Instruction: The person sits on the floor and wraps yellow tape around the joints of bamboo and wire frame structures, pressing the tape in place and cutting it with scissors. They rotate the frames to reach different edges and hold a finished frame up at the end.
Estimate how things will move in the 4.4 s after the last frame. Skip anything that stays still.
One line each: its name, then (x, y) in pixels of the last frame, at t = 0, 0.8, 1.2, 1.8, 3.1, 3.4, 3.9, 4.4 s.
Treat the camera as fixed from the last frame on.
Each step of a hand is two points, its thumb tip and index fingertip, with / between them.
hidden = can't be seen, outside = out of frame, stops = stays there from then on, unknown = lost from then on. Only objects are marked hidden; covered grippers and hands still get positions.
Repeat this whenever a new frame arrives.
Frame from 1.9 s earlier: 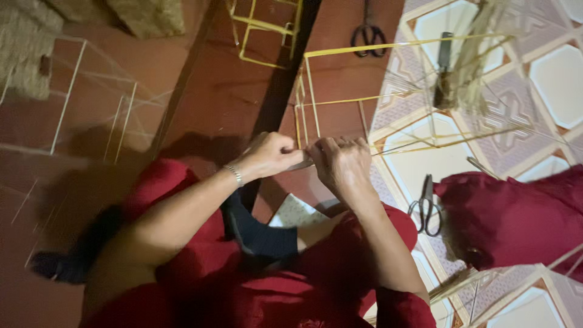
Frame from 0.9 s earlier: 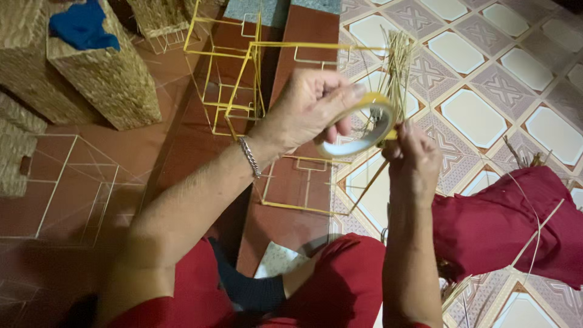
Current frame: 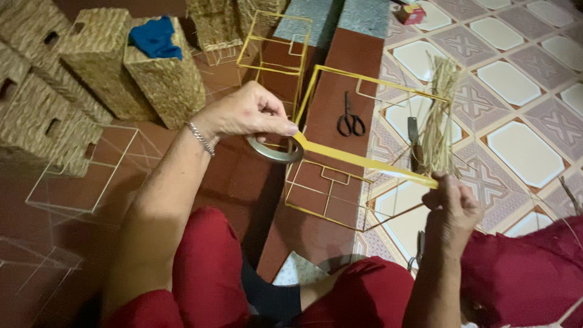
yellow tape roll: (276, 146) (274, 133) (260, 123) (260, 130) (312, 161) (277, 154) (303, 161) (324, 171)
box-shaped wire frame with yellow tape: (369, 150) (365, 145) (368, 149) (369, 152) (379, 149) (380, 148) (381, 148) (386, 144)
left hand: (293, 128)/(285, 135) (298, 141)/(291, 123) (309, 153)/(296, 144) (305, 150)/(298, 154) (335, 174)/(324, 170) (331, 158)/(321, 163) (329, 168)/(319, 165) (321, 164)/(325, 129)
right hand: (450, 178)/(440, 178) (452, 179)/(442, 180) (389, 177)/(398, 170) (422, 176)/(436, 176) (401, 167)/(403, 169) (392, 163)/(399, 162) (428, 243)/(432, 244) (409, 266)/(433, 264)

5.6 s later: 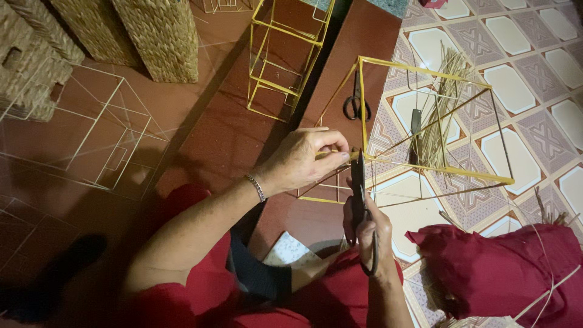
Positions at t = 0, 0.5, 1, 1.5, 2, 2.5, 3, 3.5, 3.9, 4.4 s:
yellow tape roll: (326, 157) (325, 158) (329, 189) (338, 178) (343, 172) (332, 186) (254, 162) (257, 178) (256, 187) (258, 191)
box-shaped wire frame with yellow tape: (401, 132) (402, 132) (404, 129) (415, 135) (411, 142) (411, 137) (398, 135) (370, 142) (363, 153) (356, 136)
large black scissors: (363, 210) (355, 196) (391, 248) (407, 300) (392, 305) (395, 308) (398, 311) stops
left hand: (346, 158)/(341, 154) (344, 159)/(340, 158) (343, 192)/(337, 188) (353, 178)/(348, 174) (355, 164)/(351, 162) (352, 180)/(344, 181) (271, 144)/(271, 143) (279, 163)/(277, 162) (274, 173)/(276, 174) (274, 179)/(278, 179)
right hand: (373, 224)/(350, 178) (355, 206)/(353, 173) (404, 237)/(386, 225) (396, 293)/(414, 295) (380, 300)/(395, 306) (387, 256)/(393, 252) (293, 194)/(297, 193) (365, 224)/(350, 233) (392, 215)/(375, 229) (402, 169)/(374, 176)

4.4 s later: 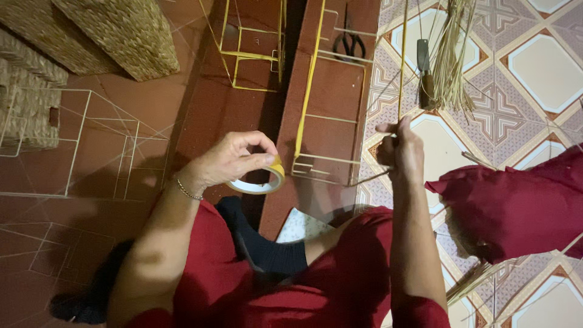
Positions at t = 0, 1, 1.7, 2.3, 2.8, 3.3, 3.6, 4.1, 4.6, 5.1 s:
yellow tape roll: (256, 175) (326, 194) (339, 176) (333, 174) (295, 162) (272, 145) (271, 143) (269, 140) (272, 146) hidden
left hand: (270, 159)/(275, 158) (339, 202)/(347, 188) (351, 178)/(359, 161) (338, 179)/(345, 161) (317, 167)/(314, 163) (307, 147)/(290, 141) (307, 141)/(306, 140) (306, 146)/(299, 151) (320, 159)/(306, 162) (333, 168)/(319, 161)
right hand: (410, 116)/(381, 131) (353, 193)/(356, 193) (396, 161)/(397, 165) (391, 159)/(394, 162) (396, 157)/(406, 159) (397, 157)/(403, 159) (396, 156)/(390, 151) (387, 151)/(392, 150) (394, 163)/(420, 157) (394, 149)/(386, 147)

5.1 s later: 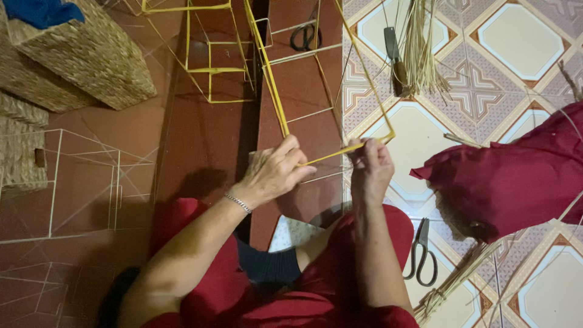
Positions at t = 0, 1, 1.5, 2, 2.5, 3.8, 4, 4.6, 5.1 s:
yellow tape roll: hidden hidden (303, 175) (303, 172) (304, 174) (300, 184) (301, 198) hidden hidden
box-shaped wire frame with yellow tape: (314, 84) (324, 89) (326, 88) (327, 85) (328, 86) (329, 86) (330, 87) (330, 87) (329, 97)
large black scissors: (421, 253) (413, 254) (423, 246) (390, 228) (338, 213) (331, 207) (348, 215) (424, 256) (394, 301)
left hand: (313, 171)/(299, 166) (314, 164)/(321, 150) (316, 169)/(302, 168) (315, 170)/(310, 168) (320, 173)/(314, 171) (316, 180)/(311, 181) (312, 200)/(304, 197) (329, 186)/(324, 184) (327, 191)/(341, 189)
right hand: (373, 142)/(366, 142) (416, 214)/(422, 221) (414, 261)/(434, 254) (390, 232)/(379, 222) (359, 213)/(333, 194) (334, 207)/(327, 186) (355, 211)/(346, 198) (419, 259)/(436, 249) (379, 201)/(390, 182)

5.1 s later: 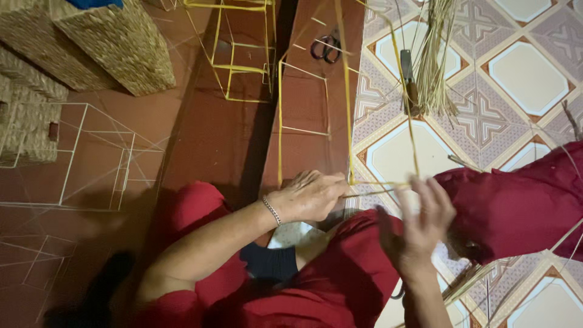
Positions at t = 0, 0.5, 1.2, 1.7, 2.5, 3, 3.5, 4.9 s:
yellow tape roll: hidden (283, 156) (229, 138) (258, 156) (306, 169) (301, 160) (292, 97) hidden
box-shaped wire frame with yellow tape: (344, 105) (344, 114) (392, 83) (378, 83) (365, 85) (365, 85) (365, 85) (365, 91)
left hand: (333, 194)/(346, 193) (296, 149)/(294, 149) (210, 112)/(208, 110) (255, 139)/(257, 136) (312, 169)/(321, 161) (306, 171)/(306, 128) (305, 82)/(303, 65) (333, 64)/(326, 64)
right hand: (383, 208)/(396, 190) (373, 149)/(385, 163) (534, 69)/(502, 89) (513, 70)/(474, 93) (325, 169)/(330, 158) (358, 139)/(359, 139) (423, 40)/(421, 36) (407, 45)/(400, 38)

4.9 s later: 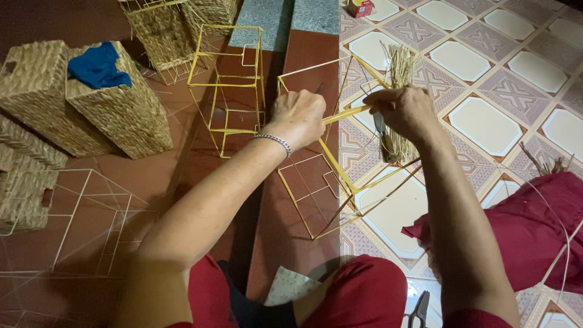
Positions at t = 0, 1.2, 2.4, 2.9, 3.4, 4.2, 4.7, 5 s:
yellow tape roll: hidden (288, 151) (314, 170) (324, 168) (331, 170) stops
box-shaped wire frame with yellow tape: (344, 146) (342, 147) (360, 156) stops
large black scissors: (419, 314) (419, 314) (419, 314) (410, 319) (386, 246) (346, 189) (341, 189) (338, 189)
left hand: (315, 124)/(310, 124) (312, 124)/(310, 128) (316, 153)/(313, 125) (331, 158)/(321, 144) (331, 159)/(331, 154) (336, 163)/(335, 158) stops
right hand: (376, 106)/(369, 101) (357, 108)/(351, 109) (417, 321)/(430, 318) (411, 324)/(430, 323) (425, 259)/(434, 226) (367, 205)/(374, 164) (372, 214)/(378, 167) (364, 206)/(371, 163)

